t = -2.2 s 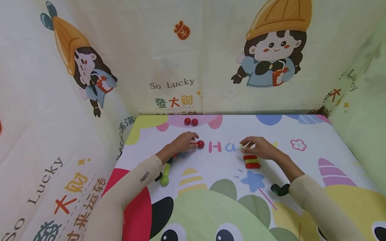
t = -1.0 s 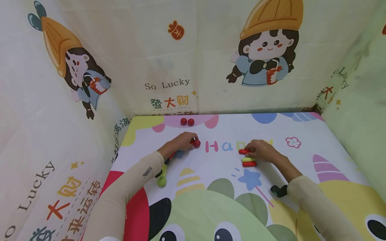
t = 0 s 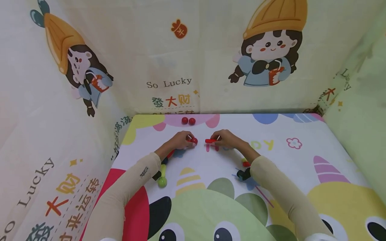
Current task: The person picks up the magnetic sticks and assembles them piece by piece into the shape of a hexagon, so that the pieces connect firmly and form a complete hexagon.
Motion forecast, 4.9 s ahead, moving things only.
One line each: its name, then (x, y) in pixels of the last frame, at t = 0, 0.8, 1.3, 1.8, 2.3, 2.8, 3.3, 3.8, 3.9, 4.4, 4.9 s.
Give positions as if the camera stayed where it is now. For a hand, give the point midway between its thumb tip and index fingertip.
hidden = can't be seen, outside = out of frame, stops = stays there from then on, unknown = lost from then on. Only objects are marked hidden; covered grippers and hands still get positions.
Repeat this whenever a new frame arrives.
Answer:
magnetic stick and ball chain: (163, 167) (161, 165) (161, 165) (161, 164) (163, 165) (161, 166) (157, 168) stops
red magnetic stick: (210, 141) (197, 140) (197, 140) (197, 140) (198, 141) (195, 140) (190, 139) stops
red magnetic ball: (192, 121) (192, 121) (192, 121) (192, 121) (192, 121) (192, 121) (192, 121) (191, 121) (191, 122) (195, 131) (196, 137)
left hand: (194, 143) (190, 143) (189, 143) (191, 142) (193, 144) (190, 143) (185, 143) stops
right hand: (212, 144) (199, 141) (200, 141) (201, 141) (202, 142) (200, 138) (192, 121) (191, 121) (191, 121) (195, 131) (196, 138)

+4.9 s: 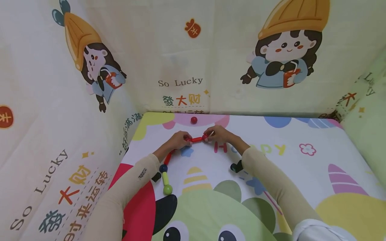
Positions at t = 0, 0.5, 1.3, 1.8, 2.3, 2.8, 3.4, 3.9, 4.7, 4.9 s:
magnetic stick and ball chain: (163, 169) (163, 169) (164, 169) (164, 169) (164, 169) (167, 177) (167, 178) (166, 178) (164, 169) (163, 169)
lime green magnetic stick: hidden hidden (258, 164) (258, 164) (256, 162) (249, 153) (222, 144) (215, 141) stops
left hand: (192, 142) (192, 142) (193, 143) (192, 143) (195, 141) (205, 142) (204, 141) (203, 141) (194, 135) (181, 139)
right hand: (204, 138) (205, 140) (225, 140) (256, 158) (258, 164) (249, 157) (222, 147) (215, 143) stops

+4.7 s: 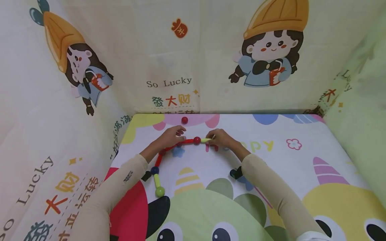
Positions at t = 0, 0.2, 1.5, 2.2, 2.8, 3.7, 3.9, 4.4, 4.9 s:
magnetic stick and ball chain: (155, 171) (155, 170) (163, 174) (171, 177) (170, 177) (170, 177) (171, 179) (173, 184) (174, 184)
left hand: (185, 136) (172, 139) (162, 175) (168, 178) (167, 170) (168, 155) (168, 158) (168, 153) (189, 141)

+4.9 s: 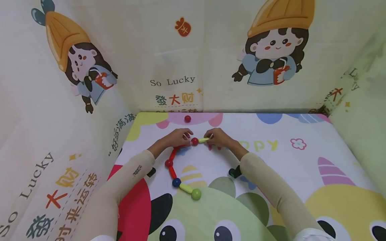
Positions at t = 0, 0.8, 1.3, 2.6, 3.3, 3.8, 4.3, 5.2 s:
lime green magnetic stick: (204, 140) (201, 138) (200, 139) (189, 138) (189, 138) (190, 140) stops
red magnetic ball: (195, 141) (194, 138) (193, 138) (180, 138) stops
red magnetic ball: (188, 118) (188, 118) (188, 118) (187, 118) (197, 132) (199, 139) stops
right hand: (204, 142) (202, 140) (200, 140) (184, 121) (195, 133) (197, 140) (213, 136) (253, 169)

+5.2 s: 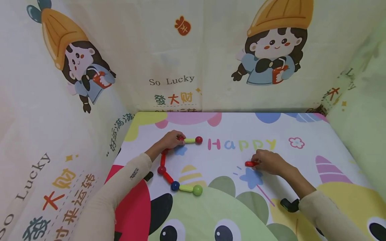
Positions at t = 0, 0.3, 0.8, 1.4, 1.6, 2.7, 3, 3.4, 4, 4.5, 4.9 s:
magnetic stick and ball chain: (175, 186) (175, 185) (175, 185) (175, 185) (175, 186) (174, 185) (174, 185) (177, 180) (186, 168) stops
red magnetic stick: hidden hidden hidden hidden hidden (177, 144) (178, 145) (187, 142) (213, 141) stops
lime green magnetic stick: (190, 141) (190, 141) (190, 141) (191, 141) (194, 142) (195, 142) (195, 144) (203, 145) (224, 151) stops
red magnetic stick: (251, 163) (242, 154) (213, 139) (208, 142) (210, 146) (212, 148) (212, 151) (217, 158) (229, 172) (229, 172) (224, 175)
red magnetic ball: (181, 139) (181, 139) (181, 139) (182, 139) (185, 139) (186, 141) (186, 141) (196, 140) (222, 142) stops
red magnetic ball: (199, 140) (199, 140) (199, 140) (199, 142) (203, 144) (203, 144) (204, 145) (211, 149) (228, 160) (228, 160) (225, 163)
left hand: (185, 142) (185, 142) (185, 141) (186, 142) (188, 142) (165, 152) (167, 152) (177, 147) (201, 140) (184, 149) (181, 164)
right hand: (253, 168) (245, 159) (214, 142) (209, 144) (211, 147) (202, 143) (203, 145) (210, 150) (229, 161) (229, 162) (225, 164)

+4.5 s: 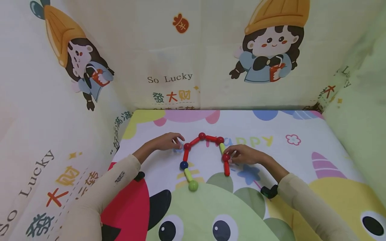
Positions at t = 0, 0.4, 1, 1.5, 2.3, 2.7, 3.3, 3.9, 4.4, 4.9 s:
lime green magnetic stick: (223, 148) (221, 149) (217, 151) (214, 151) (213, 154) stops
red magnetic stick: (227, 169) (222, 171) (214, 173) (206, 172) stops
red magnetic ball: (226, 157) (223, 160) (217, 161) (210, 163) stops
left hand: (182, 146) (180, 162) (185, 165) (188, 160) (192, 146) (193, 143) stops
right hand: (227, 160) (223, 161) (216, 164) (211, 162) (211, 145) (215, 144) (217, 143) stops

